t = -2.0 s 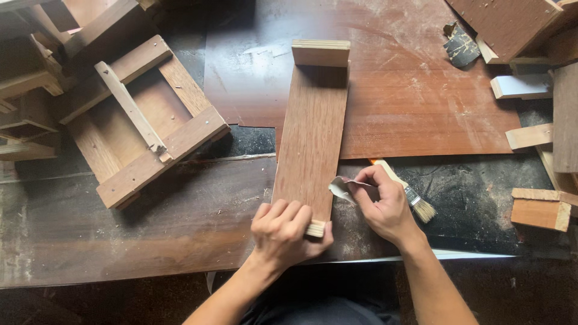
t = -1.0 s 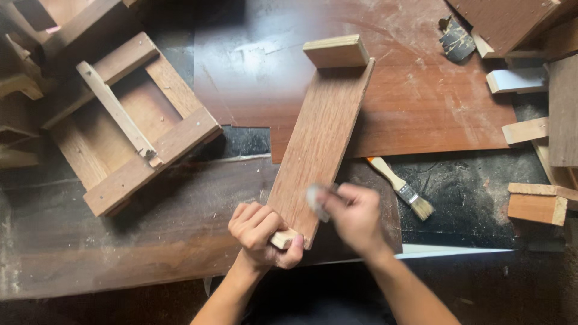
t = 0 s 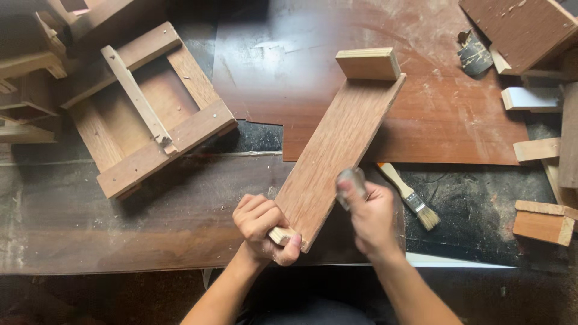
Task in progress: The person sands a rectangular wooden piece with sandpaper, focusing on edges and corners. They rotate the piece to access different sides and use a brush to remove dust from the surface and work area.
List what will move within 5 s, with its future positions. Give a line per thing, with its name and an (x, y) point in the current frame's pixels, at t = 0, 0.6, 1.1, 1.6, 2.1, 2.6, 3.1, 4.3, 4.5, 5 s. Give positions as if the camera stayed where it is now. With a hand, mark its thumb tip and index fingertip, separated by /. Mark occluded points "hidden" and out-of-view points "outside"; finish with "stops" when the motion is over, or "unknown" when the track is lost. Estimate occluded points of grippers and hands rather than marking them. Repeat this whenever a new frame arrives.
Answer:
long plywood board with two end blocks: (338, 152) (340, 149) (341, 154) (340, 152) (340, 153) (335, 152) (329, 145) (339, 163) (339, 167) (335, 174)
white-backed sandpaper scrap: (350, 185) (318, 227) (320, 220) (324, 217) (336, 198) (348, 193) (336, 190) (326, 227) (369, 186) (377, 178)
left hand: (296, 233)/(276, 230) (298, 229)/(278, 227) (293, 231)/(275, 228) (291, 231)/(274, 227) (291, 233)/(274, 227) (282, 228)/(271, 223) (270, 223)/(266, 220) (279, 239)/(268, 229) (280, 244)/(263, 234) (279, 253)/(261, 237)
right hand: (342, 185)/(337, 192) (309, 220)/(304, 224) (313, 218)/(309, 223) (319, 215)/(315, 215) (333, 195)/(330, 200) (341, 192)/(333, 198) (326, 198)/(317, 201) (319, 225)/(315, 229) (358, 188)/(353, 188) (367, 177)/(364, 179)

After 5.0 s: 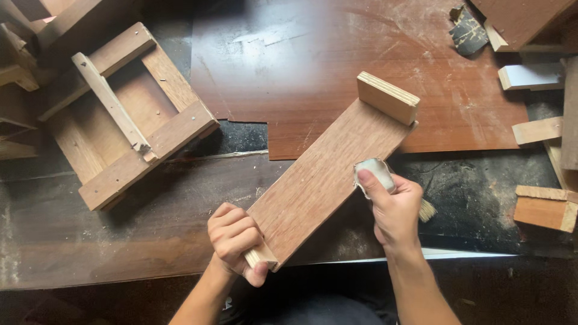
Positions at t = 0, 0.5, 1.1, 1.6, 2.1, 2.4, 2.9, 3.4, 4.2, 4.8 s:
long plywood board with two end blocks: (328, 175) (328, 180) (328, 189) (326, 195) (326, 191) (327, 195) (326, 195) (326, 195) (325, 185) (322, 176)
white-backed sandpaper scrap: (373, 176) (377, 184) (347, 203) (358, 208) (385, 186) (361, 201) (365, 202) (416, 173) (316, 232) (304, 232)
left hand: (271, 262)/(253, 245) (265, 262)/(251, 246) (260, 267)/(248, 246) (251, 266)/(244, 247) (252, 265)/(242, 245) (254, 266)/(243, 246) (254, 267)/(244, 247) (253, 269)/(243, 249) (259, 264)/(245, 246) (239, 248)/(241, 238)
right hand: (362, 176)/(359, 177) (362, 188)/(358, 187) (344, 200)/(339, 202) (358, 204)/(353, 211) (385, 182)/(383, 190) (355, 202)/(354, 197) (361, 200)/(359, 193) (413, 171)/(409, 175) (303, 228)/(311, 246) (294, 234)/(306, 248)

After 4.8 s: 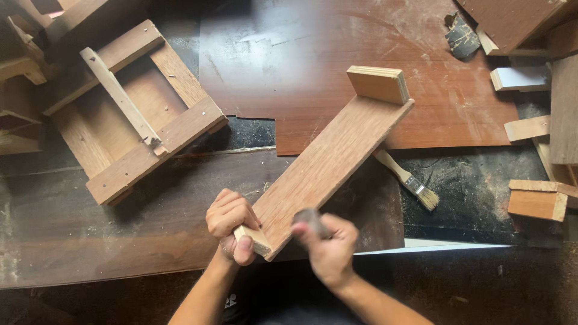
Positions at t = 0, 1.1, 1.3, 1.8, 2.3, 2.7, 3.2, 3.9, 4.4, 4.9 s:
long plywood board with two end blocks: (329, 168) (286, 129) (289, 129) (297, 131) (298, 151) (294, 156) (288, 159) (232, 156) (140, 153) (111, 144)
white-backed sandpaper scrap: (309, 224) (339, 202) (319, 213) (310, 226) (352, 170) (357, 173) stops
left hand: (251, 236)/(249, 229) (300, 228)/(280, 210) (286, 222)/(277, 207) (284, 223)/(275, 212) (289, 256)/(264, 232) (272, 270)/(249, 242) (219, 264)/(231, 241) (173, 262)/(217, 239) (170, 257)/(129, 239) (262, 262)/(242, 248)
right hand: (300, 225)/(311, 240) (358, 202)/(359, 192) (336, 211)/(324, 204) (319, 224)/(306, 215) (355, 168)/(367, 143) (323, 203)/(316, 183) (306, 224)/(328, 180) (252, 207)/(259, 165) (181, 205)/(184, 154) (240, 231)/(234, 184)

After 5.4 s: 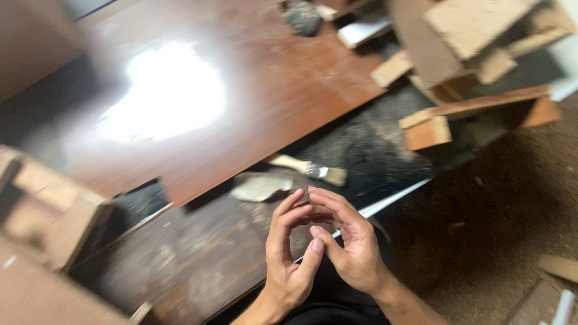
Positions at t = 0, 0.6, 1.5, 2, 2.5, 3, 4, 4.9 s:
short brown wooden piece with two end blocks: (479, 112) (479, 112) (481, 144) (315, 150) (229, 197) (203, 201) (127, 220) (228, 185)
left hand: (320, 240)/(309, 207) (402, 203)/(387, 164) (398, 222)/(385, 172) (309, 240)/(272, 194) (203, 240)/(207, 223) (175, 222)/(159, 211) (148, 258)/(99, 230) (197, 198)/(184, 169)
right hand: (315, 230)/(312, 197) (404, 195)/(402, 177) (388, 187)/(406, 175) (294, 235)/(297, 218) (261, 222)/(271, 186) (265, 180)/(270, 160) (214, 196)/(218, 170) (302, 170)/(309, 150)

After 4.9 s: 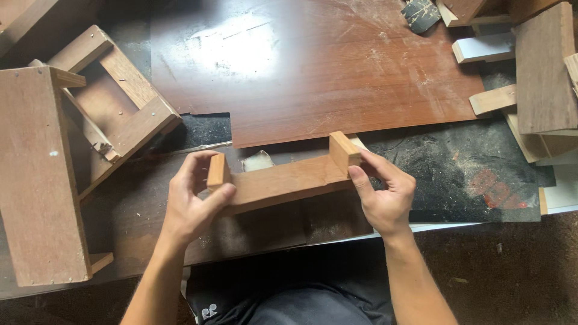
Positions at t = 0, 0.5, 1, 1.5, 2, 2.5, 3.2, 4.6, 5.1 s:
white-backed sandpaper scrap: (257, 162) (257, 162) (257, 162) (250, 179) (214, 178) (236, 169) (239, 165) (263, 166) (291, 170)
short brown wooden piece with two end blocks: (282, 181) (233, 181) (225, 116) (244, 98) stops
paintbrush with orange-tipped handle: (358, 143) (356, 156) (344, 162) (344, 172) (355, 170) (295, 189) (307, 164) (373, 224) (395, 223)
left hand: (235, 186)/(221, 153) (164, 184)/(155, 153) (179, 128)/(144, 106) (270, 195)/(257, 165) (227, 191)/(223, 185) (248, 181)/(245, 172) (250, 178)/(248, 170) (270, 184)/(270, 174) (297, 188)/(298, 180)
right hand: (349, 168)/(358, 147) (344, 158)/(360, 131) (338, 164)/(344, 146) (352, 171)/(340, 170) (365, 176)/(351, 160) (295, 183)/(300, 182) (316, 161)/(317, 163) (377, 227)/(380, 225) (390, 216)/(392, 216)

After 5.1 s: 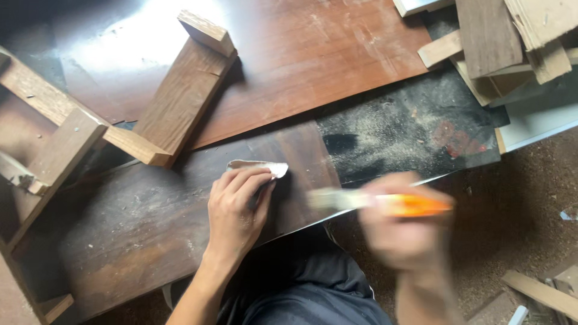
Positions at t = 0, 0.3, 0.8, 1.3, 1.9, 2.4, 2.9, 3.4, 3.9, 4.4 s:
white-backed sandpaper scrap: (259, 168) (265, 164) (288, 157) (317, 162) (315, 165) (314, 168) (360, 179) (350, 167) (346, 161) (376, 157)
paintbrush with orange-tipped handle: (377, 202) (465, 163) (420, 164) (384, 161) (384, 144) (384, 167) (450, 200) (455, 184) (401, 180) (416, 172)
left hand: (270, 186)/(269, 177) (274, 179)/(274, 168) (296, 173)/(296, 165) (322, 178)/(322, 172) (320, 180)/(318, 176) (318, 185)/(318, 181) (360, 199)/(362, 193) (351, 183)/(353, 176) (350, 176)/(350, 170) (378, 174)/(380, 168)
right hand: (370, 196)/(372, 195) (471, 161)/(467, 161) (430, 155)/(426, 153) (384, 169)/(391, 163) (381, 154)/(384, 144) (395, 172)/(394, 167) (456, 208)/(452, 210) (450, 197)/(449, 197) (400, 184)/(394, 176) (418, 178)/(411, 170)

